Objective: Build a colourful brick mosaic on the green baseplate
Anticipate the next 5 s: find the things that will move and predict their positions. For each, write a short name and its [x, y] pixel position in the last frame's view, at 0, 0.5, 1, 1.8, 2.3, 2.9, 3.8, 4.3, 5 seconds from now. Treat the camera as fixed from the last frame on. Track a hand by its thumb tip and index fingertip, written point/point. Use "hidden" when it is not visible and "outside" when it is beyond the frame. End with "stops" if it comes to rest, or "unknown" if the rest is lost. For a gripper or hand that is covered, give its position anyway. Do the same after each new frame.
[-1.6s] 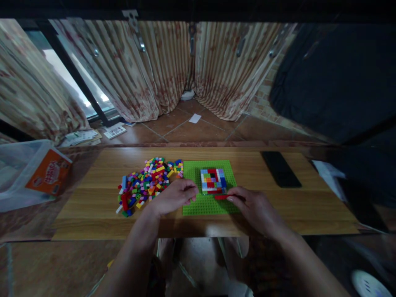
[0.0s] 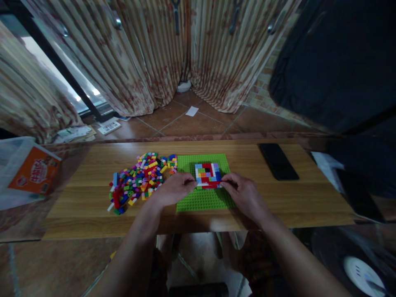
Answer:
long red brick: [213, 185] [210, 186] [210, 186] [211, 186] [212, 186] [212, 187] [202, 191] stops
yellow brick: hidden hidden hidden hidden hidden hidden hidden [166, 188] [206, 177]
left hand: [198, 185]/[195, 192] [198, 186]/[195, 192] [198, 186]/[195, 192] [209, 184]/[196, 187] [211, 184]/[196, 188] [210, 184]/[196, 188] [143, 153]/[150, 159] [147, 161]/[150, 168] [181, 177]/[182, 181]
right hand: [223, 182]/[221, 184] [220, 183]/[220, 186] [220, 185]/[219, 188] [219, 186]/[219, 189] [219, 186]/[219, 189] [219, 186]/[218, 189] [183, 189]/[178, 190] [164, 193]/[163, 186] [209, 179]/[205, 180]

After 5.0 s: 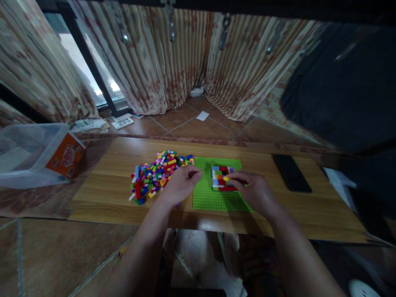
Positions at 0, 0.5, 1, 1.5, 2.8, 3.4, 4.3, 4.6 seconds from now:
yellow brick: [226, 178] [221, 181] [223, 184] [219, 185] stops
left hand: [203, 175]/[202, 179] [219, 186]/[220, 193] [217, 187]/[218, 196] [213, 184]/[213, 193] [212, 185]/[214, 191] [217, 182]/[210, 192] [194, 171]/[197, 181] [173, 165]/[174, 174]
right hand: [229, 180]/[224, 181] [230, 186]/[225, 187] [228, 185]/[224, 186] [223, 184]/[220, 185] [231, 183]/[228, 186] [223, 181]/[230, 178] [226, 172]/[226, 174] [217, 174]/[217, 176]

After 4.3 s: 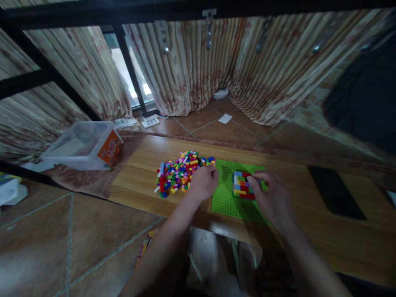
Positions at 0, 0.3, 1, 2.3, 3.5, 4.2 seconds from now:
long light blue brick: [162, 167] [162, 167] [169, 160] [263, 188] [264, 194] [257, 192]
left hand: [216, 173]/[219, 183] [196, 164]/[197, 173] [166, 167]/[164, 171] [241, 183]/[243, 185] [238, 184]/[240, 188] [238, 185]/[240, 188]
right hand: [251, 178]/[251, 180] [241, 179]/[241, 181] [271, 170]/[268, 172] [275, 192]/[269, 191] [274, 196]/[268, 198] [267, 194]/[261, 196]

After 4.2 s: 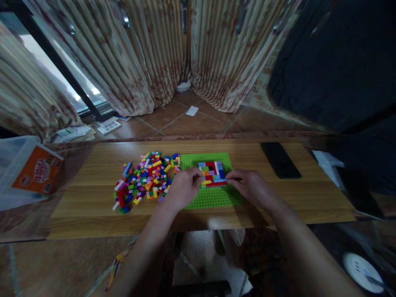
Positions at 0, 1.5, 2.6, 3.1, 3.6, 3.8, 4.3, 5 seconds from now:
left hand: [201, 179]/[204, 181] [189, 177]/[195, 178] [114, 173]/[113, 168] [120, 185]/[119, 186] [145, 167]/[147, 169] [143, 164]/[145, 167] [201, 183]/[201, 186] [204, 184]/[203, 188]
right hand: [228, 180]/[224, 183] [217, 178]/[224, 179] [219, 172]/[223, 180] stops

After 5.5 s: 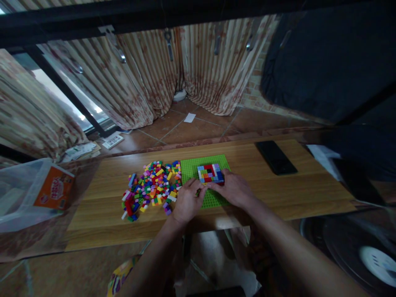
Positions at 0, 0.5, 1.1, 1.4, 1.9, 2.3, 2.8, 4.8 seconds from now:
green baseplate with brick mosaic: [208, 181] [209, 182] [220, 183] [218, 181] [215, 182] [213, 180] [213, 180] [210, 180]
left hand: [205, 188]/[204, 194] [203, 190]/[202, 181] [210, 182]/[209, 174] [204, 174]/[207, 170] [205, 177]/[206, 177] [203, 177]/[204, 180] [201, 183]/[204, 182] [172, 176]/[180, 168]
right hand: [208, 184]/[220, 179] [219, 165]/[220, 163] [228, 166]/[232, 175] [223, 172]/[227, 176] [220, 175]/[222, 169] [219, 173]/[220, 169] [216, 172]/[220, 169] unknown

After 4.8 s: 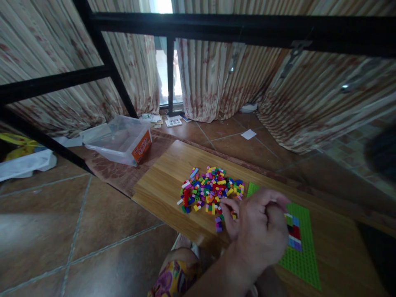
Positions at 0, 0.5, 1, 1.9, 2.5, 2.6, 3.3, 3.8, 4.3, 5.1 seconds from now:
long red brick: [186, 197] [186, 194] [217, 198] [276, 207] [280, 209] [278, 205] [279, 206] stops
left hand: [271, 208]/[292, 210] [256, 197]/[273, 196] [250, 188]/[261, 185] [267, 212]/[271, 204] [270, 214]/[272, 209] [270, 215]/[271, 208] [270, 217]/[271, 211] [269, 216]/[271, 205] [256, 201]/[259, 191] [230, 190]/[229, 188]

